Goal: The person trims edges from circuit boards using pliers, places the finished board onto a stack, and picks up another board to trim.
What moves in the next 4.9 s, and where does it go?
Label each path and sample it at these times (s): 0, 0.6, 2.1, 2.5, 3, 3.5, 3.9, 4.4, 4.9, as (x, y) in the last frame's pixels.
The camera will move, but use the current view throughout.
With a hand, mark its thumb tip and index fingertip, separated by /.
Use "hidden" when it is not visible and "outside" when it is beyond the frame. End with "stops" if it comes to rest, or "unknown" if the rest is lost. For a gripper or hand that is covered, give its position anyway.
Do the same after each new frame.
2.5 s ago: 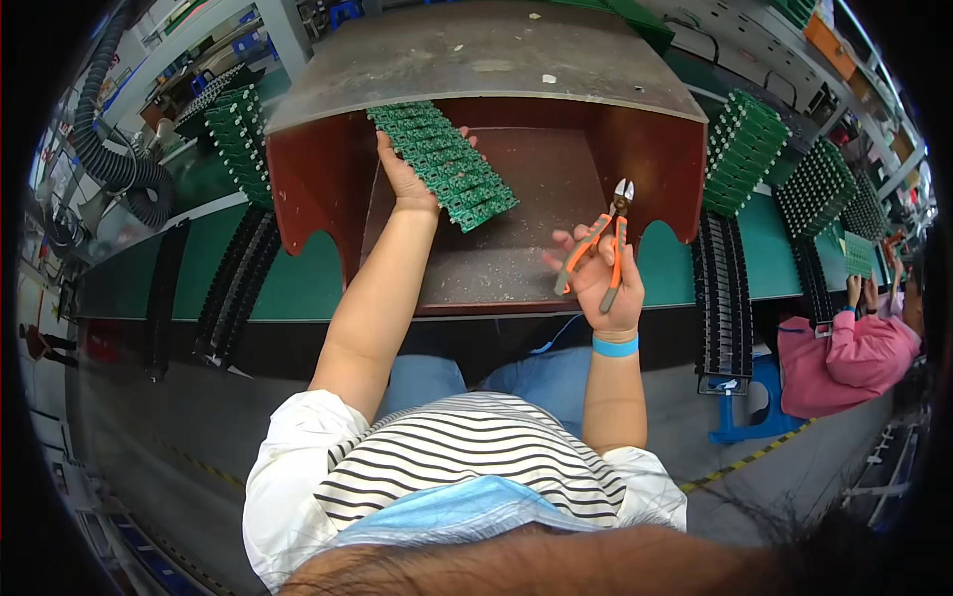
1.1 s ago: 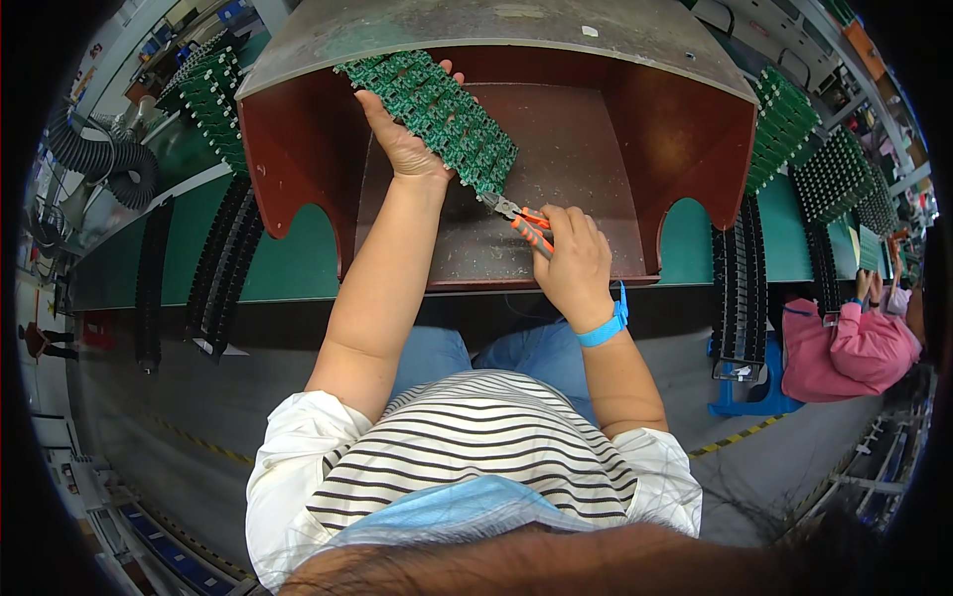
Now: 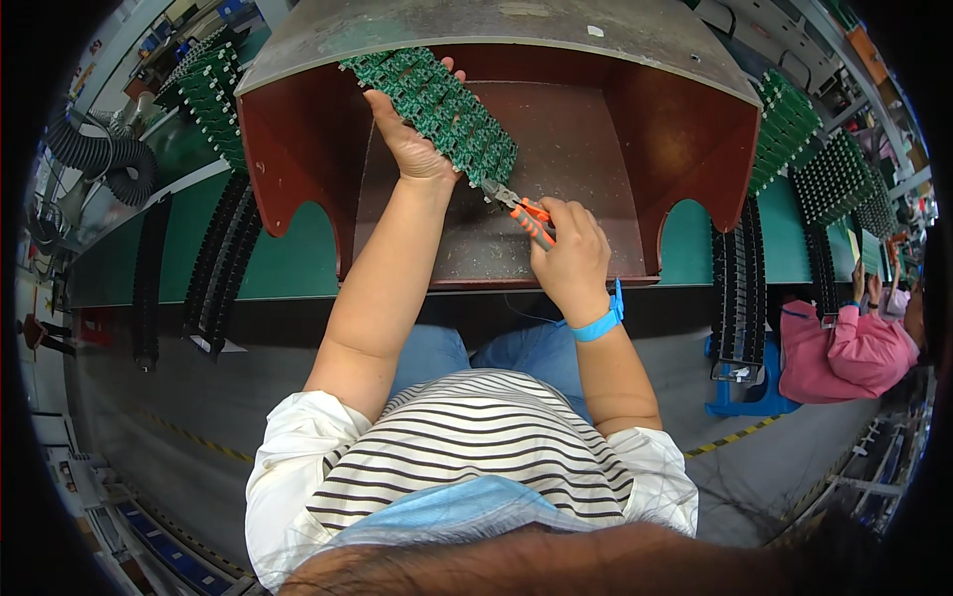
green circuit board panel: (438, 113) (435, 114) (458, 119) (458, 118) (460, 117) (468, 119) (473, 121) (476, 136) (474, 134)
orange-handled cutting pliers: (523, 210) (515, 210) (513, 193) (510, 194) (521, 183) (507, 185) (526, 190) (538, 196) (515, 197)
left hand: (357, 97)/(415, 55) (363, 95)/(418, 62) (393, 99)/(447, 63) stops
right hand: (545, 233)/(544, 207) (539, 234)/(536, 208) (530, 216)/(533, 188) (527, 216)/(530, 190) (534, 210)/(539, 185) (522, 209)/(527, 183) (545, 209)/(545, 188) (557, 219)/(553, 197) (542, 217)/(539, 192)

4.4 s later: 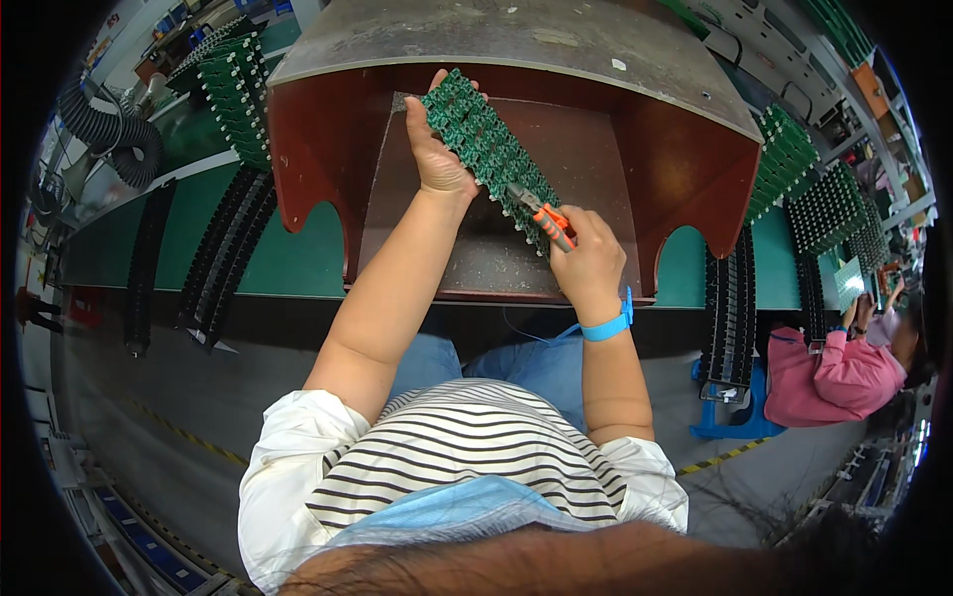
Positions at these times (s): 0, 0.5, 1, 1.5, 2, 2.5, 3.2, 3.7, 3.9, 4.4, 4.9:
orange-handled cutting pliers: (543, 215) (523, 214) (524, 213) (527, 200) (517, 202) (522, 192) (511, 189) (499, 174) (497, 173) (508, 162) (488, 159)
left hand: (398, 101)/(448, 74) (399, 104)/(448, 73) (398, 106)/(447, 74) (403, 108)/(450, 72) (405, 107)/(452, 73) (411, 110)/(454, 71) (413, 114)/(456, 73) (393, 125)/(456, 71) stops
right hand: (560, 238)/(559, 216) (547, 235)/(546, 210) (544, 234)/(543, 210) (543, 226)/(544, 200) (535, 223)/(536, 197) (536, 215)/(539, 192) (527, 215)/(530, 189) (523, 196)/(524, 170) (522, 195)/(522, 169) (520, 193)/(524, 168) (513, 181)/(514, 153)

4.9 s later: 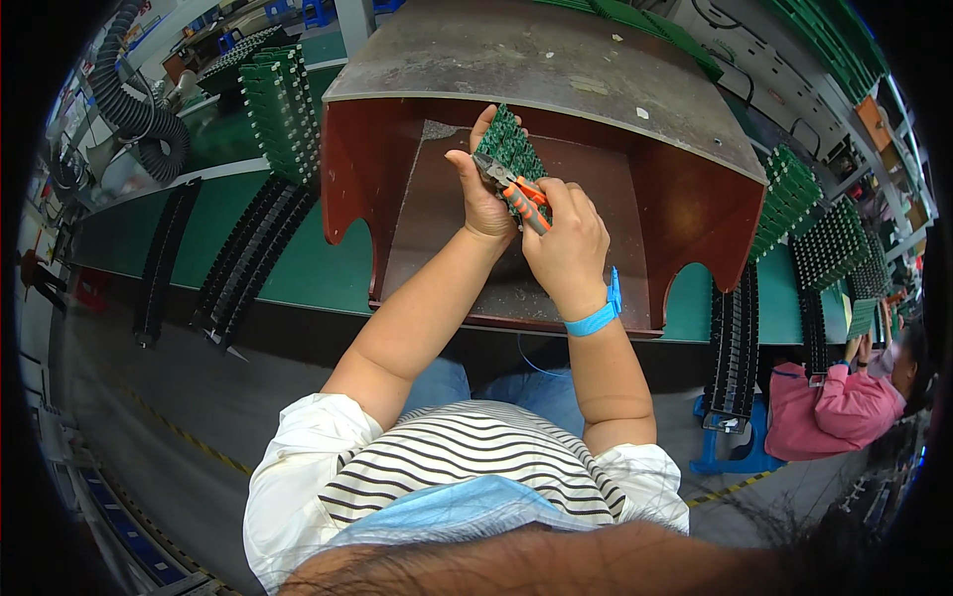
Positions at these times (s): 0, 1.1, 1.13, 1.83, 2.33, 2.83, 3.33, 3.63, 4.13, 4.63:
green circuit board panel: (515, 170) (602, 205) (603, 204) (500, 171) stops
orange-handled cutting pliers: (517, 192) (648, 242) (644, 249) (565, 282) (556, 283) (562, 281) (553, 270) (551, 269) (562, 259) (548, 256)
left hand: (434, 159)/(493, 108) (595, 235)/(573, 149) (584, 211)/(564, 151) (447, 126)/(497, 106) (453, 131)/(492, 108) (447, 132)/(484, 106) (455, 135)/(493, 107) (456, 136)/(491, 106) (465, 138)/(494, 109) (470, 141)/(496, 111)
right hand: (538, 215)/(541, 189) (613, 250)/(625, 231) (613, 253)/(625, 234) (575, 301)/(580, 278) (566, 300)/(573, 278) (570, 299)/(574, 277) (565, 287)/(570, 265) (564, 288)/(568, 266) (566, 282)/(574, 259) (560, 274)/(565, 250)

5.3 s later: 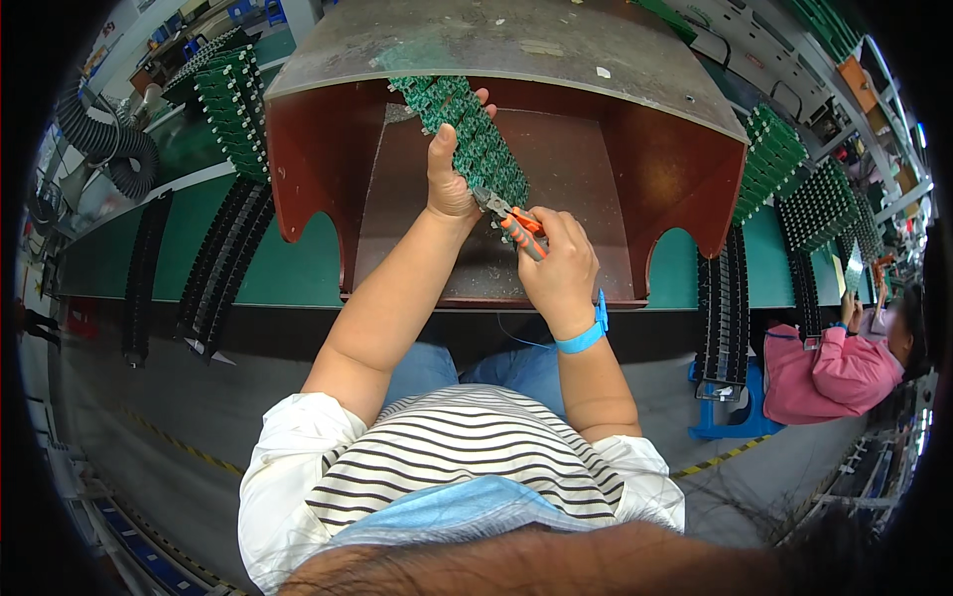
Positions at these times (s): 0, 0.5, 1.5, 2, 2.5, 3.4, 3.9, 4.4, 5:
green circuit board panel: (469, 142) (469, 142) (475, 141) (476, 162) (476, 160) (474, 159) (477, 156) stops
orange-handled cutting pliers: (518, 225) (516, 221) (521, 212) (530, 230) (516, 224) (515, 226) (510, 214) (510, 214) (503, 199)
left hand: (438, 124)/(462, 87) (438, 125)/(461, 89) (435, 133)/(469, 96) (390, 118)/(448, 91) (397, 123)/(454, 90) stops
right hand: (533, 240)/(535, 215) (532, 242)/(533, 219) (536, 231)/(537, 206) (542, 248)/(544, 228) (532, 242)/(534, 218) (529, 245)/(530, 223) (528, 231)/(530, 206) (526, 231)/(526, 207) (517, 220)/(520, 193)

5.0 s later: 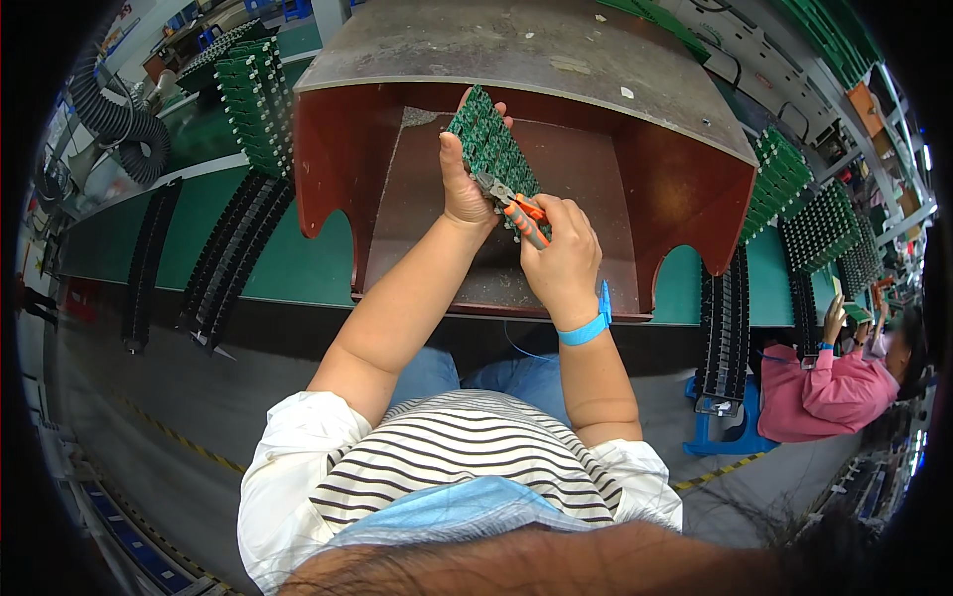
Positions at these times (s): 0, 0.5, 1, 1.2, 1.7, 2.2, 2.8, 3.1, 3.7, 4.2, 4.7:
green circuit board panel: (496, 159) (495, 159) (495, 157) (495, 156) (495, 155) (493, 159) (494, 153) (494, 153) (491, 169) (530, 218) (785, 390)
orange-handled cutting pliers: (518, 209) (520, 212) (515, 200) (513, 195) (514, 195) (525, 182) (514, 179) (508, 177) (603, 216) (594, 235) (583, 255)
left hand: (430, 135)/(483, 101) (433, 137)/(481, 100) (432, 140)/(485, 100) (428, 144)/(483, 99) (423, 150)/(483, 99) (422, 151)/(484, 99) (424, 153)/(487, 99) (427, 157)/(487, 97) (389, 127)/(459, 94) (435, 124)/(528, 123) (520, 153)/(565, 189)

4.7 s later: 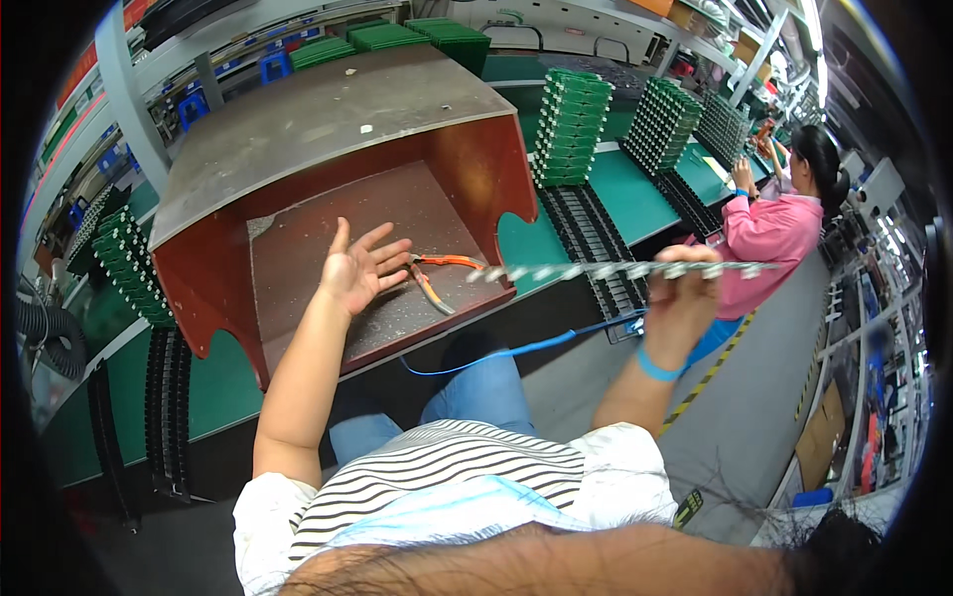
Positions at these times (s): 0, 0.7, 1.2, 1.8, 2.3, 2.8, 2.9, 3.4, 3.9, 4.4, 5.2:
green circuit board panel: (625, 271) (599, 148) (592, 143) (587, 141) (577, 139) (569, 133) stops
orange-handled cutting pliers: (433, 273) (433, 273) (433, 273) (433, 273) (433, 273) (433, 273) (433, 273) (433, 273) (433, 273) (428, 265) (445, 245)
green circuit board panel: (134, 276) (134, 276) (134, 276) (134, 276) (134, 276) (134, 276) (134, 276) (134, 276) (150, 268) (93, 393) (318, 237)
left hand: (342, 216)/(394, 226) (329, 220)/(372, 226) (332, 221)/(376, 227) (332, 223)/(375, 227) (330, 223)/(375, 227) (342, 217)/(387, 224) (376, 233)/(381, 224) (209, 327)/(199, 324) (159, 249)/(115, 254) unknown
right hand: (692, 257)/(693, 257) (626, 126)/(618, 128) (614, 121)/(609, 123) (608, 122)/(610, 125) (600, 128)/(609, 123) (622, 112)/(639, 103) (617, 98)/(639, 87) (458, 318)/(456, 309) (431, 333)/(426, 315) (426, 290)/(443, 263) (441, 264)/(446, 260)

